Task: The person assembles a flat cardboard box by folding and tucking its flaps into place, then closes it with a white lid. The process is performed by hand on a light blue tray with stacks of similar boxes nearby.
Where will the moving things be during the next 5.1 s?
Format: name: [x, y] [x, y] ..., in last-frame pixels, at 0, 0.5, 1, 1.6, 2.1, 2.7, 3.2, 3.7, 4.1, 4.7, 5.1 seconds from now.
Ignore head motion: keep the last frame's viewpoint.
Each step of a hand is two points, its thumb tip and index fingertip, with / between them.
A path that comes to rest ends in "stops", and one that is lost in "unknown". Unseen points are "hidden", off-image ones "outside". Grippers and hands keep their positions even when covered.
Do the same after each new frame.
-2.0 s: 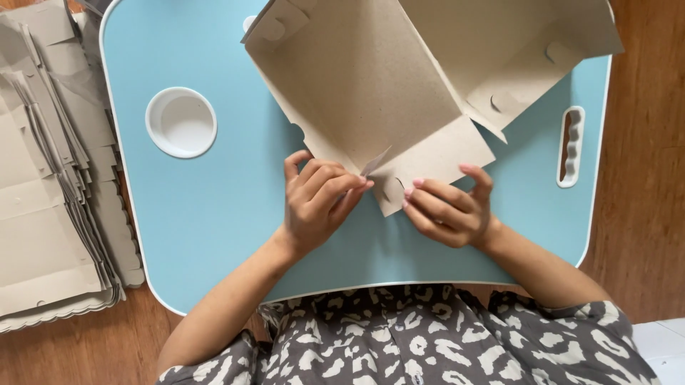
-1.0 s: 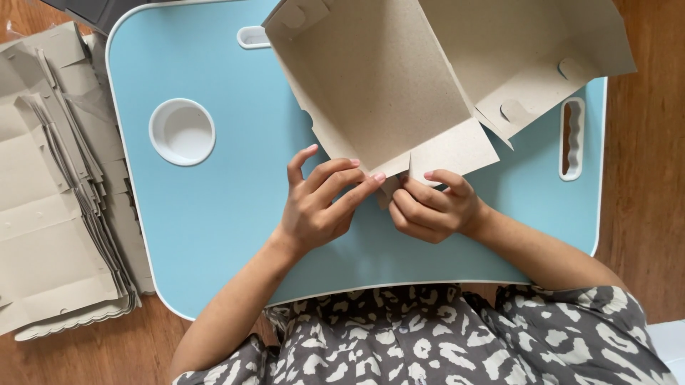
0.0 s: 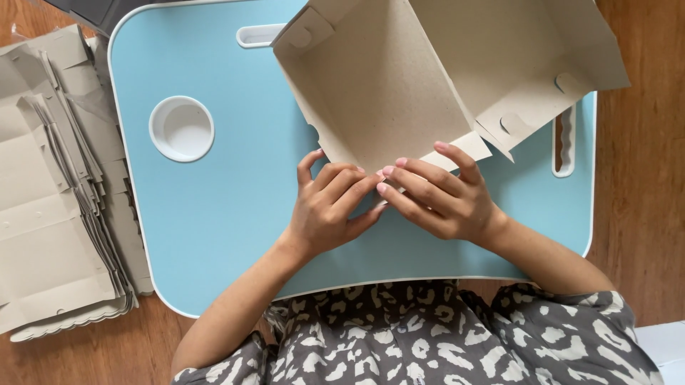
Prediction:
white cardboard box with hinged lid and brown interior: [439, 64] [428, 71] [396, 67] [345, 94] [311, 93] [340, 101] [348, 94] [353, 80] [359, 79] [333, 93] [334, 84]
left hand: [384, 200]/[380, 178] [356, 180]/[353, 180] [305, 153]/[301, 156] [347, 187]/[364, 183] [331, 180]/[323, 184] [350, 187]/[354, 177] [355, 170]/[359, 175] [387, 190]/[369, 148] [393, 191]/[378, 149] [354, 177]/[355, 176] [349, 180]/[363, 175]
right hand: [388, 190]/[380, 187] [402, 167]/[404, 142] [420, 186]/[419, 117] [396, 206]/[380, 178] [377, 207]/[370, 160] [375, 233]/[368, 195] [508, 186]/[456, 189] [492, 184]/[483, 182] [493, 135]/[490, 133] [417, 174]/[415, 152] [402, 199]/[407, 191]

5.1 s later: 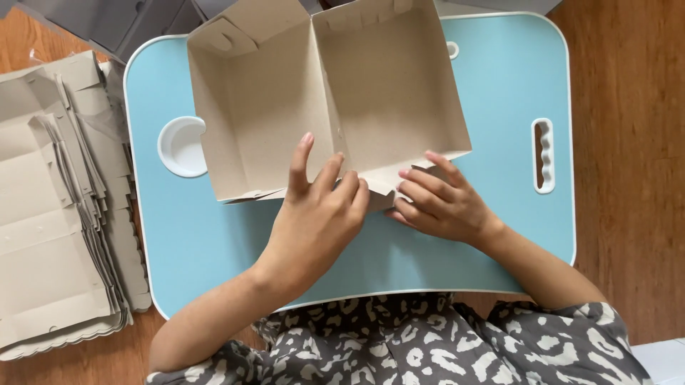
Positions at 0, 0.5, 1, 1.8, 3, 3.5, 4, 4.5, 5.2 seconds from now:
white cardboard box with hinged lid and brown interior: [329, 105] [344, 109] [349, 109] [357, 107] [357, 106] [357, 106] [351, 108] [349, 114] [354, 119]
left hand: [342, 191]/[354, 186] [374, 175]/[386, 174] [380, 183]/[389, 172] [391, 197]/[388, 171] [375, 169]/[395, 164] [381, 185]/[398, 168] [389, 195]/[401, 176] [391, 203]/[407, 172] [393, 189]/[397, 195]
right hand: [391, 209]/[396, 202] [402, 199]/[403, 208] [405, 197]/[406, 210] [406, 196]/[409, 211] [404, 200]/[408, 215] [405, 197]/[409, 214] [403, 199]/[404, 210] [412, 212]/[413, 218] [411, 212]/[415, 217]

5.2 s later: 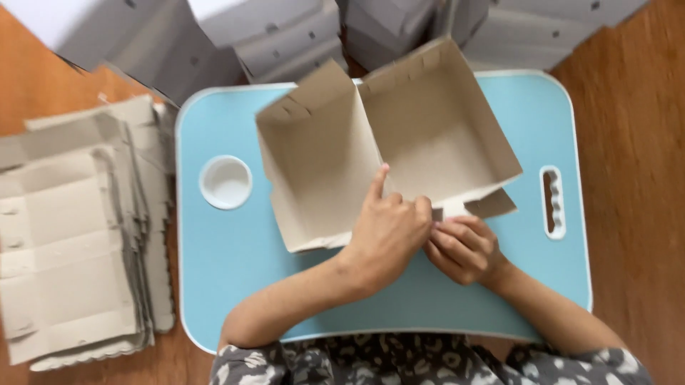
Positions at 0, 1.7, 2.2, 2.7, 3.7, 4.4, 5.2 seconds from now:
white cardboard box with hinged lid and brown interior: [380, 150] [378, 160] [380, 175] [380, 182] [347, 171] [354, 170] [341, 183]
left hand: [411, 215]/[414, 222] [429, 217]/[406, 232] [415, 237]/[415, 242] [407, 235]/[409, 243] [380, 222]/[384, 225] [404, 217]/[425, 211] [418, 217]/[433, 214]

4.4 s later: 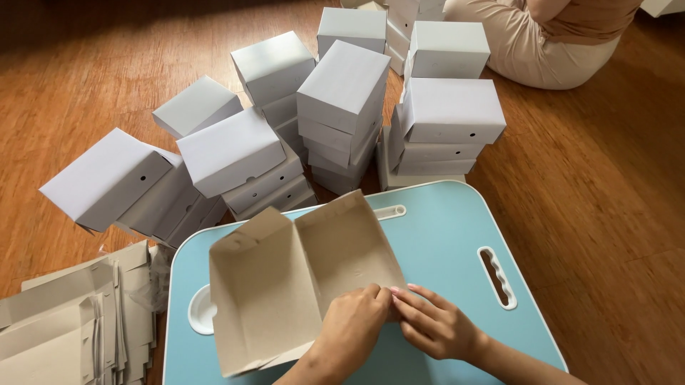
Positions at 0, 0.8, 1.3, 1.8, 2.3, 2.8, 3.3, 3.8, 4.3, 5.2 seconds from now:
white cardboard box with hinged lid and brown interior: [310, 280] [302, 294] [303, 291] [302, 291] [304, 290] [308, 289] [314, 285] [318, 280] [313, 276] [310, 270]
left hand: [366, 313]/[381, 304] [378, 310]/[389, 304] [385, 308]/[383, 310] [386, 314]/[393, 300] [388, 303]/[389, 302] [387, 302]/[395, 305] [394, 302]/[411, 301] [396, 300]/[417, 289] [404, 312]/[404, 282] [394, 302]/[408, 288]
right hand: [405, 323]/[408, 325] [398, 312]/[403, 321] [402, 313]/[405, 321] [403, 310]/[407, 317] [405, 307]/[407, 317] [411, 309]/[414, 321] [417, 312]/[420, 324] [417, 311]/[420, 321] [404, 287]/[406, 290] [403, 309]/[398, 299]

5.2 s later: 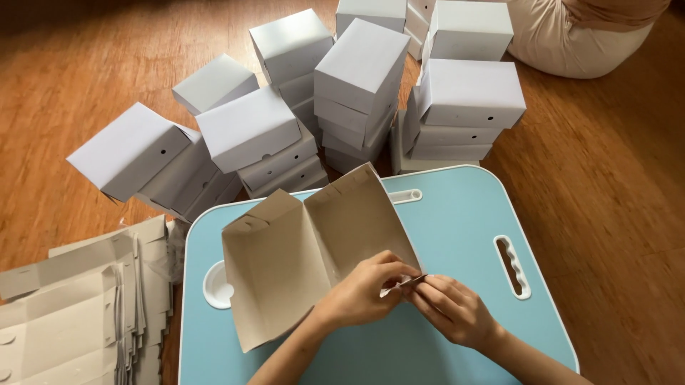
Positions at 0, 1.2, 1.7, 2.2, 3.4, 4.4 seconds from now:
white cardboard box with hinged lid and brown interior: [321, 255] [327, 261] [359, 252] [386, 256] [356, 208] [335, 185]
left hand: [405, 290]/[420, 277] [393, 304]/[415, 303] [437, 355]/[395, 336] [405, 295]/[390, 272] [298, 192]/[277, 155] [271, 194]/[272, 155]
right hand: [414, 298]/[409, 288] [437, 328]/[449, 327] unknown

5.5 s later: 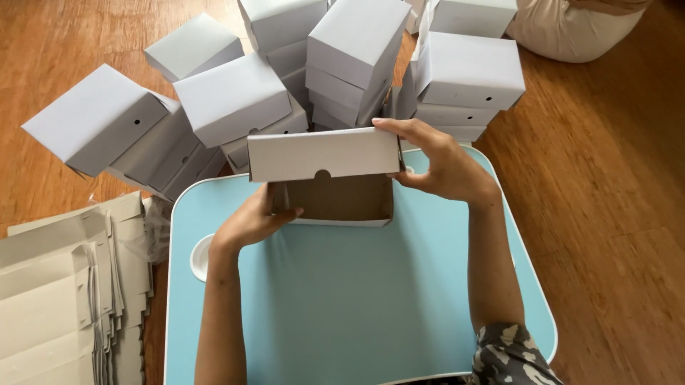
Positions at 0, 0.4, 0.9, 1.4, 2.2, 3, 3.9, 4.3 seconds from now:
white cardboard box with hinged lid and brown interior: [326, 173] [341, 164] [337, 177] [335, 178] [343, 181] [355, 171] [349, 173] [347, 173]
left hand: [302, 214]/[288, 168] [315, 210]/[295, 161] [304, 249]/[280, 195] [294, 210]/[267, 177] [295, 236]/[269, 161] [310, 226]/[276, 167] [300, 223]/[290, 203] [290, 218]/[284, 200]
right hand: [391, 174]/[378, 115] [421, 143]/[400, 97] [410, 184]/[375, 148] [383, 189]/[371, 169] [334, 228]/[295, 187] [321, 220]/[296, 193] [302, 214]/[285, 192] [298, 213]/[277, 198]

